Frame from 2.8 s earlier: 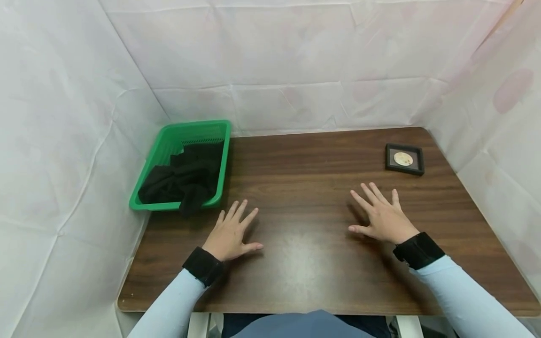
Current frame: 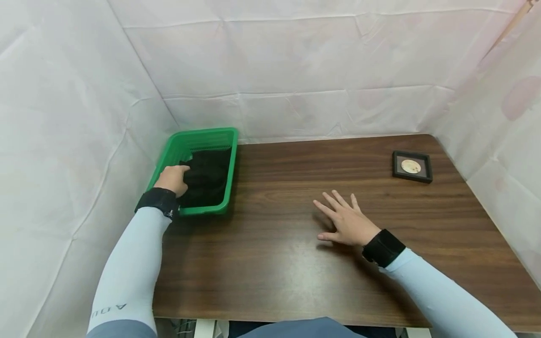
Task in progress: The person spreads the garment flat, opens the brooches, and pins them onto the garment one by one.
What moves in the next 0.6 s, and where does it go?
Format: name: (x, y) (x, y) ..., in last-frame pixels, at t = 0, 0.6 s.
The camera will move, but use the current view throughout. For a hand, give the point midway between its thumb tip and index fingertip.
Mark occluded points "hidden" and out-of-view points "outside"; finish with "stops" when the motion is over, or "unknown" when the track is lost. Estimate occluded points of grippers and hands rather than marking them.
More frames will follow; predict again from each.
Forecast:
black button-up shirt: (204, 179) (195, 167)
left hand: (182, 175) (164, 156)
right hand: (316, 220) (287, 205)

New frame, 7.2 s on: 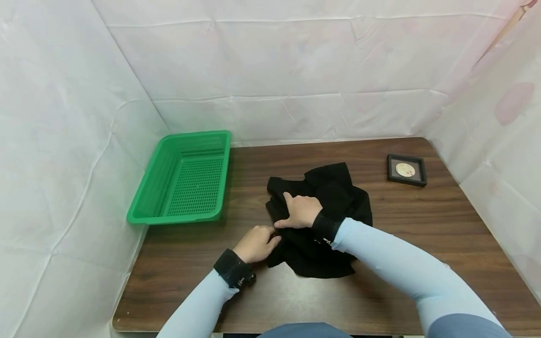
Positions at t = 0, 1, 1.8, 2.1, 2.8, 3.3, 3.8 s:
left hand: (279, 239) (284, 220) (285, 209) (296, 208) (323, 206) (317, 188) unknown
right hand: (279, 209) (303, 182) (331, 179) (346, 183) (339, 219) (340, 228) unknown

